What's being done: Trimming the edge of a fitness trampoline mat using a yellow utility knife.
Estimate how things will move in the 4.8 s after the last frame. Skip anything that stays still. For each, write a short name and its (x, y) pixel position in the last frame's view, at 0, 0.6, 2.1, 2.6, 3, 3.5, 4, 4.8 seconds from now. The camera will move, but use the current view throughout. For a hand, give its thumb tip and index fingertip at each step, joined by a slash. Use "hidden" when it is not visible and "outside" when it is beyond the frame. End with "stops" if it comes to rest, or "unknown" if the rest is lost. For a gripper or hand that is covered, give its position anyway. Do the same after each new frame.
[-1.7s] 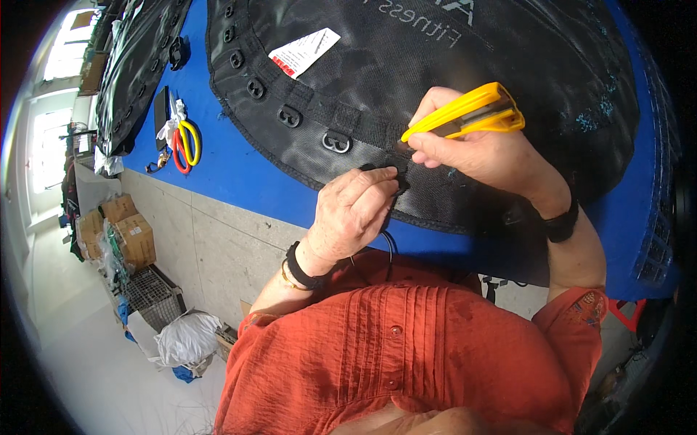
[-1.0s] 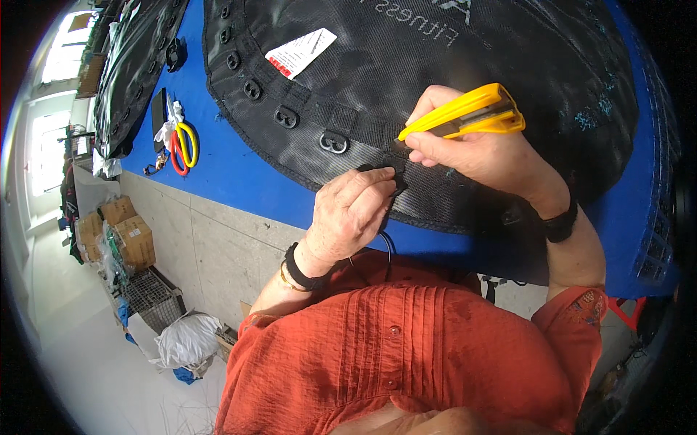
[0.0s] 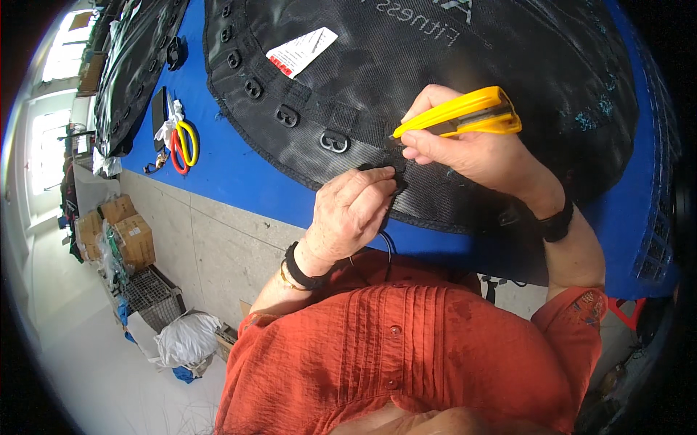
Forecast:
yellow utility knife: (462, 116) (458, 119) (516, 91) (527, 113) (562, 178) (556, 185) (555, 163) (552, 170)
left hand: (383, 198)/(391, 186) (384, 198)/(391, 186) (383, 192)/(390, 186) (391, 190)/(391, 186) (398, 188)/(394, 186) (392, 192)/(388, 191) (386, 186)/(386, 178) (378, 190)/(385, 176)
right hand: (407, 141)/(406, 133) (405, 146)/(403, 140) (448, 100)/(445, 89) (453, 119)/(458, 111) (537, 164)/(530, 159) (540, 172)/(531, 166) (542, 155)/(531, 146) (539, 155)/(528, 149)

